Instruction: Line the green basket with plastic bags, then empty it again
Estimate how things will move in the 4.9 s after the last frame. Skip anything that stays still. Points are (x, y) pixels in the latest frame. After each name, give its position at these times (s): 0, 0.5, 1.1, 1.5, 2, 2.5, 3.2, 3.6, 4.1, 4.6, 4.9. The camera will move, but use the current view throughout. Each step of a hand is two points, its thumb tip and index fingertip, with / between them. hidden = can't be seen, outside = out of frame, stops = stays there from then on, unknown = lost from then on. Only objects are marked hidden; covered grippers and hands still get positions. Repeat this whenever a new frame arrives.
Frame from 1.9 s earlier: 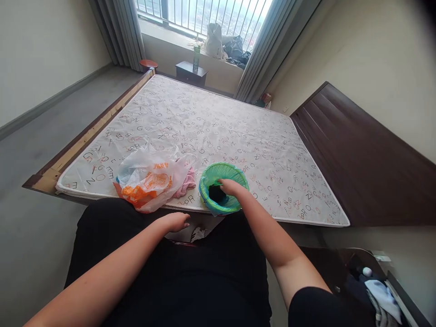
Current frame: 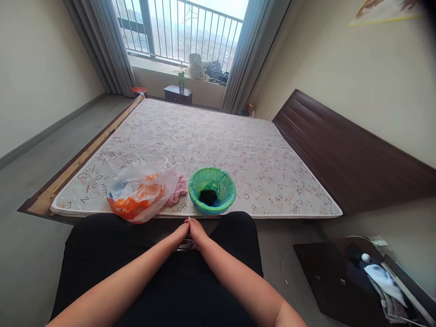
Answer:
blue plastic bag with red drawstring: (211, 193) (211, 193) (211, 193) (212, 193) (213, 193) (211, 194) (207, 195) (206, 195) (203, 197) (200, 198) (198, 199)
right hand: (188, 217)/(184, 222) (188, 218)/(185, 223) (223, 209)/(219, 207) (231, 205)/(231, 207) (243, 199)/(241, 200) (226, 205)/(222, 205) (220, 208)/(220, 209) (226, 207)/(223, 206) (219, 211)/(218, 210) (214, 212)/(215, 212) (214, 212)/(212, 210)

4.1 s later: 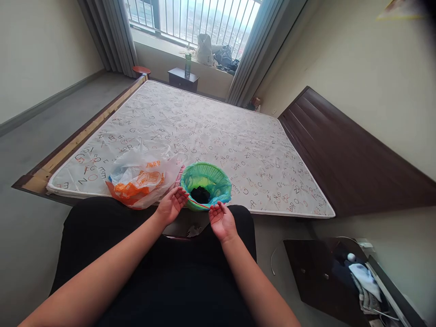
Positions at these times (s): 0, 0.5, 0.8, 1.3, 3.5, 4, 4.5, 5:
green mesh basket: (206, 186) (206, 186) (206, 186) (206, 186) (190, 192) (193, 196) (194, 195) (201, 195)
blue plastic bag with red drawstring: (206, 189) (204, 189) (201, 190) (198, 192) (198, 198) (200, 202) (200, 201) (206, 201)
left hand: (179, 189)/(180, 189) (189, 193)/(188, 201) (178, 185)/(178, 190) (191, 197)/(191, 205) (183, 194)/(181, 202) (184, 194)/(182, 203) (177, 190)/(177, 196) (186, 200)/(185, 208)
right hand: (220, 203)/(220, 202) (216, 204)/(216, 204) (216, 204)/(214, 202) (205, 214)/(203, 216) (220, 183)/(220, 183) (219, 199)/(219, 198) (219, 207)/(219, 205) (225, 207)/(226, 208)

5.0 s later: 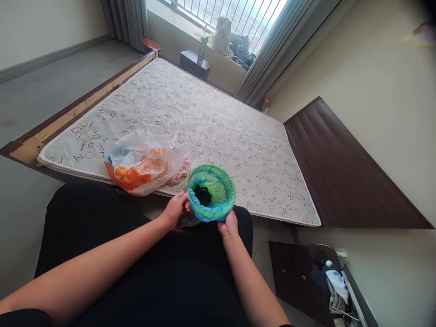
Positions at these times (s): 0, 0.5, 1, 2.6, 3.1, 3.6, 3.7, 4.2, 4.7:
left hand: (191, 194)/(188, 201) (191, 194)/(188, 201) (190, 192)/(188, 200) (196, 194)/(193, 200) (194, 191)/(192, 197) (197, 196)/(193, 200) (199, 199)/(196, 202) (202, 209)/(206, 202) (206, 215)/(208, 206)
right hand: (225, 205)/(226, 205) (235, 200)/(237, 203) (229, 200)/(234, 205) unknown

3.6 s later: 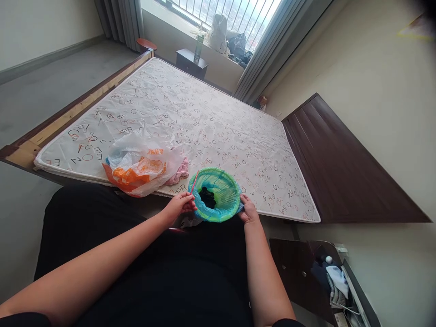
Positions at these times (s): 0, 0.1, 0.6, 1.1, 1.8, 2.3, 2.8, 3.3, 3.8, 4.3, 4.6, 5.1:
green mesh basket: (215, 194) (215, 194) (210, 193) (205, 193) (206, 192) (206, 194) (209, 194) (209, 193) (205, 193) (208, 187) (208, 186) (199, 180)
blue plastic bag with red drawstring: (213, 197) (213, 197) (211, 195) (207, 195) (205, 195) (204, 195) (205, 196) (205, 195) (204, 197) (204, 191) stops
left hand: (195, 195)/(193, 199) (198, 199)/(195, 202) (201, 208)/(205, 201) (205, 214)/(208, 205) (184, 187)/(179, 186) (180, 182)/(178, 186) (186, 190)/(185, 191) (187, 188)/(187, 188) (196, 199)/(197, 196) (194, 193)/(195, 193) (188, 185)/(190, 186) (192, 188)/(193, 191)

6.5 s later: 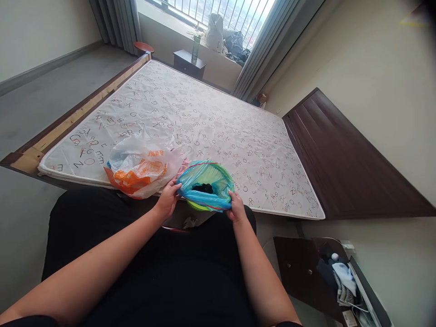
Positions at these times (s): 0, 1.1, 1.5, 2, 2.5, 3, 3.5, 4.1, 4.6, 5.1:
blue plastic bag with red drawstring: (206, 190) (205, 189) (207, 189) (202, 190) (201, 190) (201, 185) (200, 182) (196, 183) stops
left hand: (183, 184)/(182, 183) (185, 186)/(182, 185) (183, 183)/(179, 182) (171, 172)/(173, 174) (178, 190)/(178, 193) (186, 191)/(185, 190) (182, 184)/(181, 181) (166, 184)/(165, 186) (177, 184)/(175, 186) (171, 179)/(166, 182)
right hand: (228, 189)/(228, 189) (226, 198)/(228, 193) (236, 188)/(236, 185) (233, 189)/(231, 187) (230, 190)/(232, 188) (225, 178)/(228, 176) (225, 182)/(227, 183) (225, 184)/(228, 183) (220, 177)/(218, 176) (240, 171)/(243, 173)

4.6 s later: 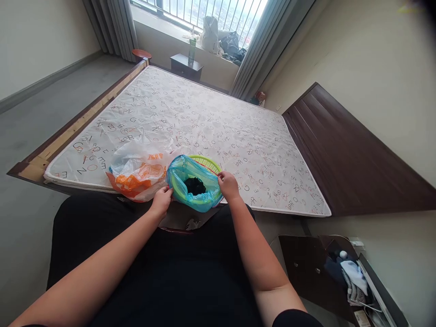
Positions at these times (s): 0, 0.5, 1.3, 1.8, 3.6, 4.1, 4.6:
blue plastic bag with red drawstring: (195, 184) (194, 184) (191, 186) (199, 184) (216, 193) (215, 205) (218, 198)
left hand: (177, 186)/(175, 188) (171, 181)/(166, 185) (150, 172)/(150, 175) (148, 165)/(150, 159) (196, 159)/(201, 176) (212, 187)/(206, 196) (223, 196)/(219, 189)
right hand: (219, 177)/(217, 176) (238, 170)/(241, 172) (228, 198)/(231, 202) (264, 179)/(262, 180) (250, 173)/(230, 173) (211, 188)/(207, 186) (237, 165)/(236, 168)

